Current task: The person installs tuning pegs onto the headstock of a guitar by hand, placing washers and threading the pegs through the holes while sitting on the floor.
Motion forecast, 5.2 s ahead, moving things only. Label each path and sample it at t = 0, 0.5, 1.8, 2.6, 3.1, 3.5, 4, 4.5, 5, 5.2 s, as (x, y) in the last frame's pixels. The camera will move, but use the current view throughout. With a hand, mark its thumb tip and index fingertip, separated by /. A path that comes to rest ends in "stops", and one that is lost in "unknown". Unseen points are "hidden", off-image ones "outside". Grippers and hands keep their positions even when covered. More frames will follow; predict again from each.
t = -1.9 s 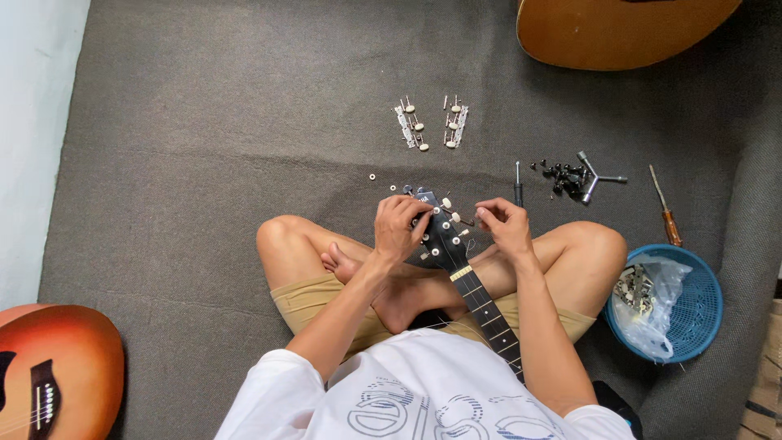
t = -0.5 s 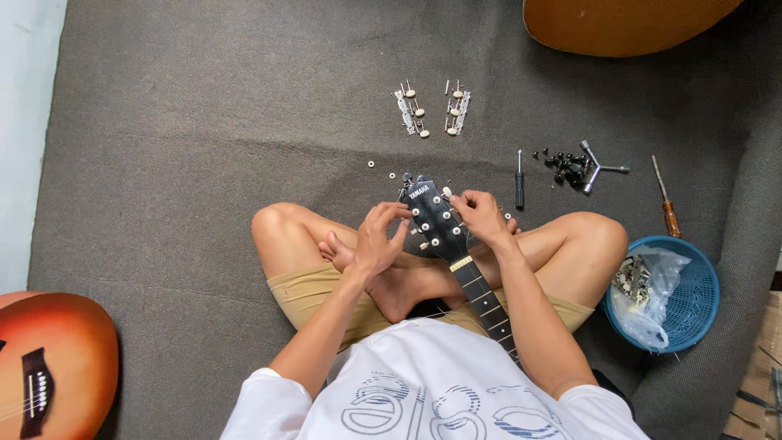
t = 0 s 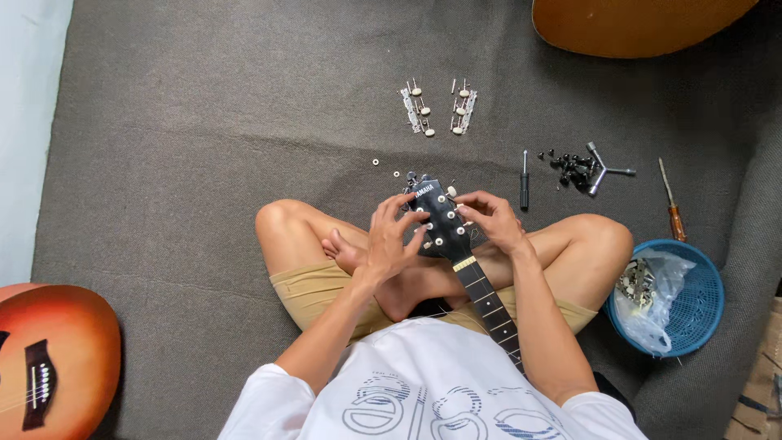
left hand: (423, 226)/(426, 217) (457, 223)/(448, 215) (453, 219)/(446, 215) (450, 223)/(446, 217) (450, 221)/(444, 218) stops
right hand: (459, 209)/(456, 198) (456, 202)/(455, 206) (455, 201)/(452, 202) (455, 207)/(456, 210) (455, 207)/(452, 206) (453, 204)/(459, 215) (449, 201)/(452, 214) (454, 205)/(455, 207) (456, 217)/(451, 206) (454, 209)/(458, 216)

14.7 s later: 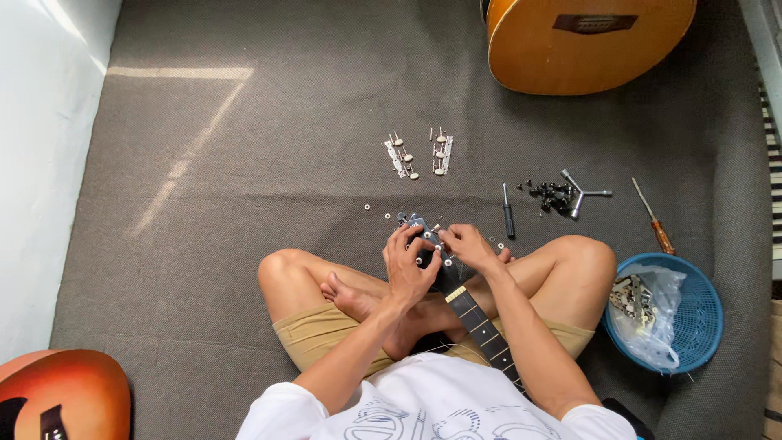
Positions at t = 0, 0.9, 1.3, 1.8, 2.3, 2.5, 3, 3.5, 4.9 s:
right hand: (441, 233)/(450, 248) (442, 239)/(441, 241) (442, 234)/(440, 236) (444, 237)/(442, 242) (438, 235)/(449, 247) (441, 240)/(440, 234) (445, 236)/(442, 239) (439, 239)/(439, 237) (447, 239)/(439, 232)

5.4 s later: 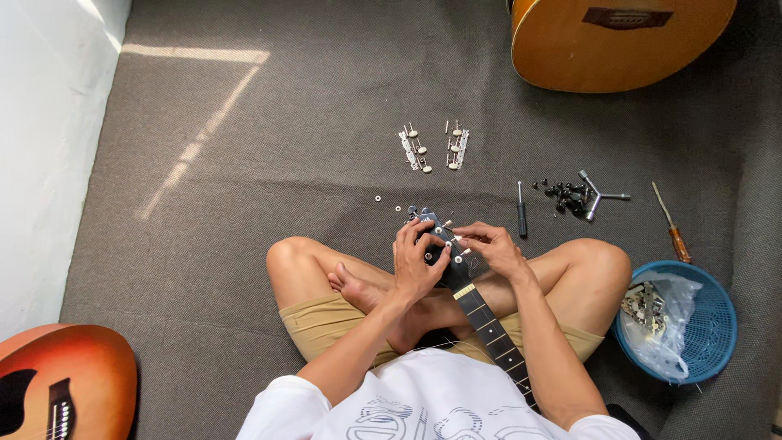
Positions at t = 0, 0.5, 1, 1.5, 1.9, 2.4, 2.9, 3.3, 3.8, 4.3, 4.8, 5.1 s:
left hand: (448, 249)/(441, 247) (448, 249)/(440, 247) (448, 249)/(440, 248) (448, 248)/(440, 247) (443, 247)/(438, 248) (440, 248)/(437, 247) (442, 245)/(438, 244) (430, 244)/(428, 242) (432, 250)/(436, 244) (438, 249)/(440, 246) (442, 249)/(441, 248) (446, 245)/(444, 245)
right hand: (459, 242)/(455, 229) (459, 241)/(453, 230) (454, 235)/(453, 238) (453, 232)/(450, 232) (459, 242)/(456, 229) (455, 235)/(454, 236) (455, 235)/(452, 230) (458, 235)/(456, 235) (455, 235)/(455, 237) stops

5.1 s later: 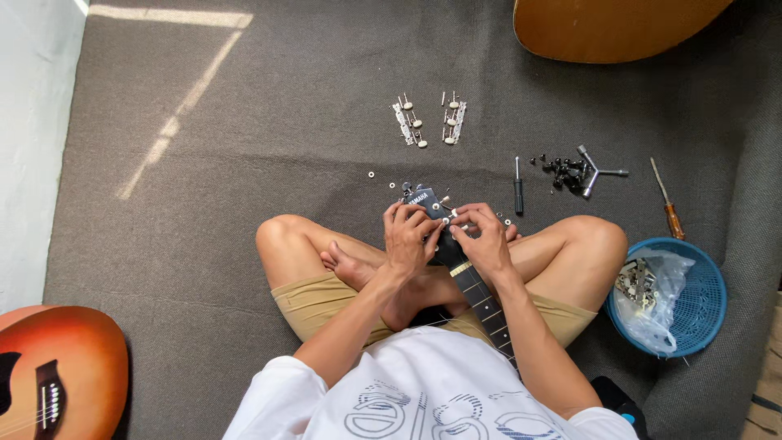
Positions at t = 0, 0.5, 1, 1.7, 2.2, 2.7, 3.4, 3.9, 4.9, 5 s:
left hand: (443, 224)/(441, 224) (442, 224)/(440, 223) (428, 231)/(423, 233) (436, 233)/(429, 231) (439, 230)/(435, 228) (444, 222)/(441, 222) (441, 224)/(438, 224) (435, 228)/(432, 231) (449, 222)/(449, 225) (451, 221)/(450, 224)
right hand: (453, 228)/(453, 222) (449, 220)/(447, 217) (454, 224)/(453, 220) (448, 233)/(453, 231) (449, 232)/(452, 231) (458, 220)/(454, 214) (445, 220)/(453, 220) (447, 219)/(454, 219) (463, 214)/(457, 207) (461, 216)/(455, 207)

